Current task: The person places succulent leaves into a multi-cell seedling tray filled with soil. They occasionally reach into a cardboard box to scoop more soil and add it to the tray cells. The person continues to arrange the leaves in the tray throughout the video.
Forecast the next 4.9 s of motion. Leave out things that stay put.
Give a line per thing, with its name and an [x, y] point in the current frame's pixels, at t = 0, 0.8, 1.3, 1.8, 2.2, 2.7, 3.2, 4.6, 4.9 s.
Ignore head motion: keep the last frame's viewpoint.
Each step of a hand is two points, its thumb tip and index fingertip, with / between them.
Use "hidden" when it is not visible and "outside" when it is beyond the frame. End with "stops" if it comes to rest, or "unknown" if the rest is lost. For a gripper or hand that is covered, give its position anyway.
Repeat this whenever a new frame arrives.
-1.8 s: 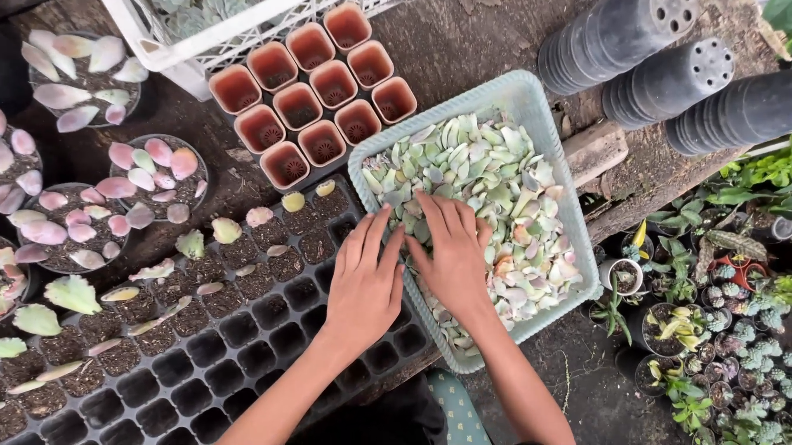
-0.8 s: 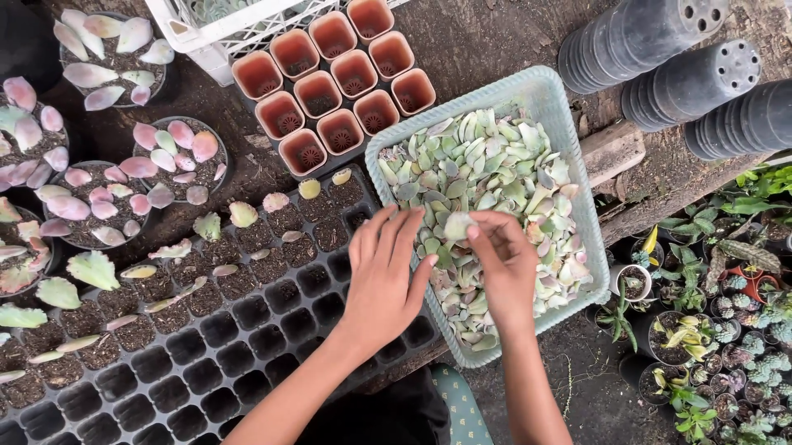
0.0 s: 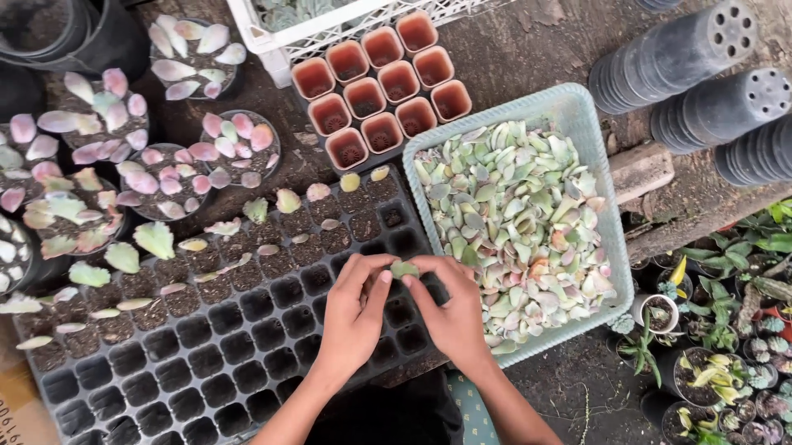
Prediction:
pale green succulent leaf: [403, 269] [364, 210] [367, 208] [368, 212] [365, 213] stops
left hand: [387, 273]/[400, 263] [357, 265]/[353, 240] [360, 263]/[355, 237] [360, 265]/[359, 240] [359, 265]/[357, 240] [360, 267]/[358, 240] [359, 266]/[357, 240] [360, 272]/[354, 241] [356, 263]/[351, 232]
right hand: [407, 276]/[405, 269] [359, 209]/[356, 204] [359, 209]/[354, 204] [364, 212]/[358, 210] [359, 212]/[357, 210] [358, 208]/[348, 203] [357, 210]/[352, 211] [362, 212]/[352, 207] [374, 237]/[362, 220]

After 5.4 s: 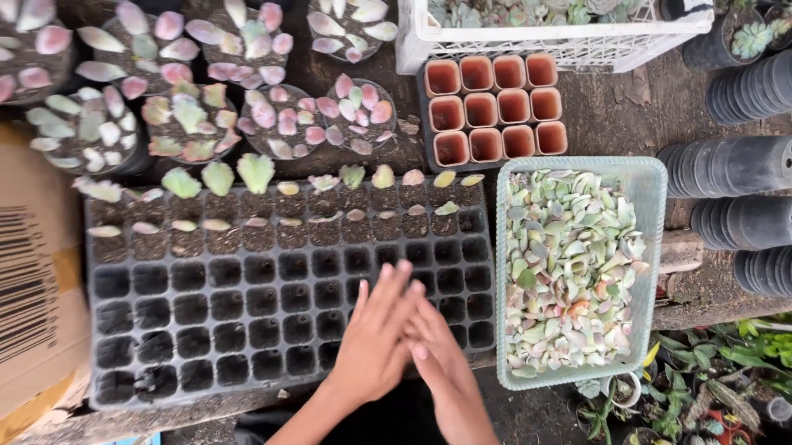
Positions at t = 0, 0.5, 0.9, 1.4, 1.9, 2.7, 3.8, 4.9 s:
clump of dark soil: hidden hidden hidden hidden hidden hidden outside [467, 266]
left hand: [415, 335]/[419, 285] [187, 413]/[216, 389] outside outside outside outside outside [431, 248]/[476, 256]
right hand: [412, 344]/[415, 291] outside/[158, 432] outside outside outside outside outside [454, 287]/[439, 256]

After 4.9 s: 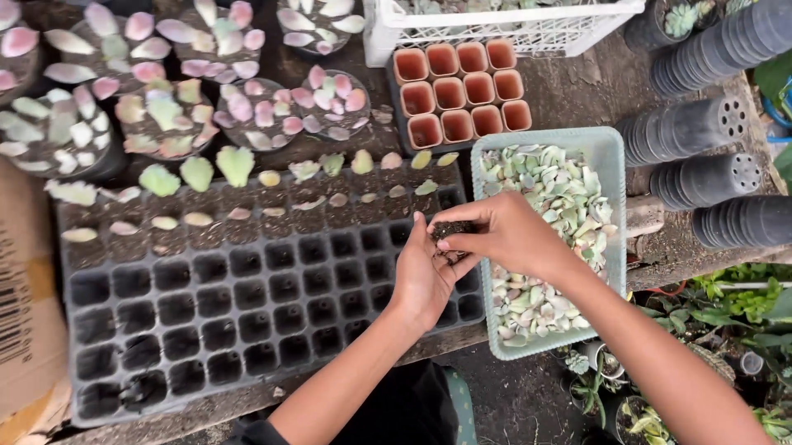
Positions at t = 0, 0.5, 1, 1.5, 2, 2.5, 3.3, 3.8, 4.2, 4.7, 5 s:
clump of dark soil: [453, 231] [465, 203] [448, 200] [448, 200] [448, 200] [448, 200] [448, 200] [448, 200] hidden hidden hidden
left hand: [418, 220]/[460, 226] [437, 209]/[467, 218] [450, 210]/[460, 217] [453, 227]/[460, 225] [452, 227]/[454, 221] [452, 229]/[452, 222] [382, 294]/[391, 296] [314, 338]/[333, 316] [317, 343]/[334, 324] [188, 372]/[209, 344] outside
right hand: [444, 248]/[426, 220] [460, 203]/[444, 187] [460, 200]/[451, 185] [457, 227]/[458, 194] [453, 225]/[447, 192] [454, 226]/[448, 194] [415, 297]/[402, 279] [431, 245]/[456, 209] [421, 254]/[431, 216] [235, 358]/[212, 327] outside

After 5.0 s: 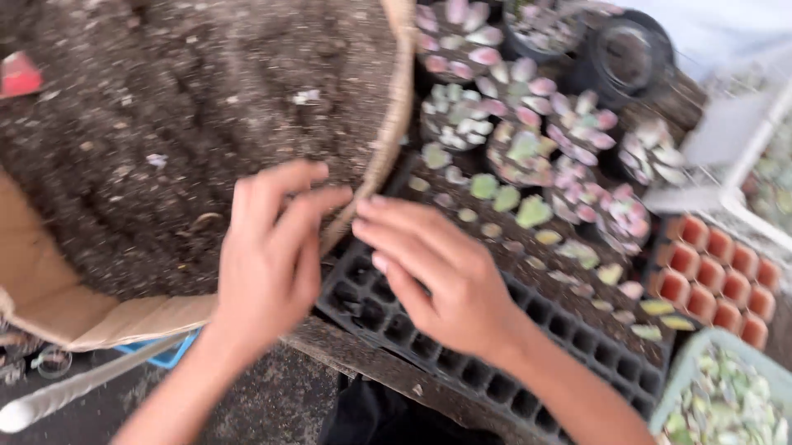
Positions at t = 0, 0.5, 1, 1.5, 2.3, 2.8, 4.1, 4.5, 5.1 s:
clump of dark soil: hidden hidden hidden hidden hidden [420, 211] [683, 358] [683, 356] hidden
left hand: [312, 212]/[343, 192] [242, 150]/[260, 148] [239, 157]/[272, 207] [232, 152]/[273, 197] [242, 158]/[272, 194] [211, 126]/[308, 140] [674, 375]/[674, 360] [660, 391]/[671, 367] [670, 389]/[681, 390]
right hand: [378, 253]/[355, 224] [280, 209]/[291, 214] [288, 246]/[277, 233] [285, 241]/[269, 242] [285, 220]/[277, 228] [428, 208]/[397, 202] [701, 381]/[689, 357] [675, 383]/[690, 359] [667, 382]/[682, 349]

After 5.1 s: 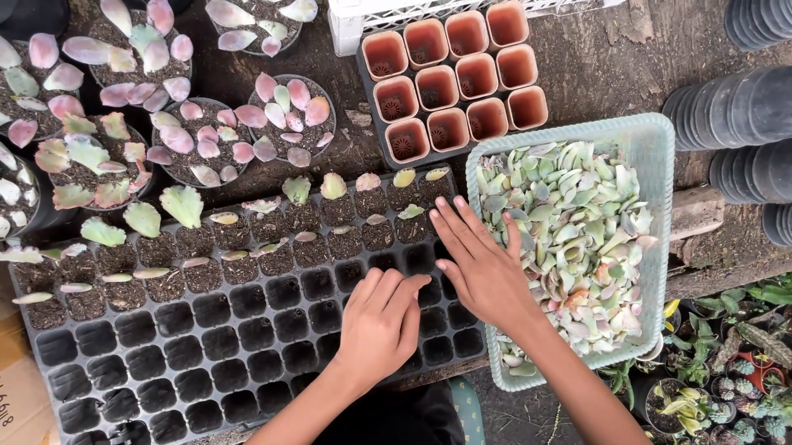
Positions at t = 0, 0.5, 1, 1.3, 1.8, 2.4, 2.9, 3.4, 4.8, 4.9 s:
left hand: [410, 291]/[426, 279] [392, 292]/[407, 279] [396, 295]/[410, 285] [392, 297]/[407, 286] [383, 302]/[398, 290] [379, 304]/[392, 291] [378, 305]/[389, 294] [376, 308]/[389, 296] [375, 415]/[386, 391] [363, 405]/[376, 382]
right hand: [437, 260]/[432, 214] [439, 269]/[443, 219] [430, 261]/[436, 215] [427, 275]/[427, 226] [421, 272]/[431, 220] [424, 269]/[436, 217] [422, 263]/[434, 212] [429, 253]/[426, 210] [437, 422]/outside [417, 415]/[402, 429]

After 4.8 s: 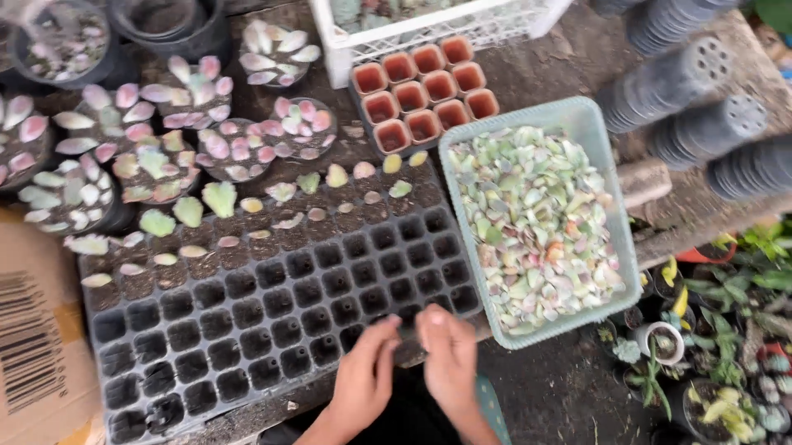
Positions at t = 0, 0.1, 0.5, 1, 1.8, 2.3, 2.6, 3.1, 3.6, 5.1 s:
small grey-green succulent leaf: hidden hidden hidden hidden hidden hidden hidden hidden [524, 182] [423, 175]
left hand: [389, 347]/[397, 325] [377, 334]/[387, 309] [435, 302]/[479, 290] [486, 242]/[500, 220] [533, 253]/[546, 236] [507, 214]/[511, 213] [508, 209]/[509, 210] [511, 181]/[518, 172] [513, 185]/[525, 155] [424, 222]/[426, 197]
right hand: [438, 315]/[435, 351] [423, 323]/[414, 351] [505, 297]/[502, 283] [537, 241]/[549, 216] [540, 254]/[536, 249] [543, 227]/[556, 201] [534, 222]/[542, 204] [555, 193]/[553, 172] [528, 184]/[522, 173] [427, 171]/[429, 174]

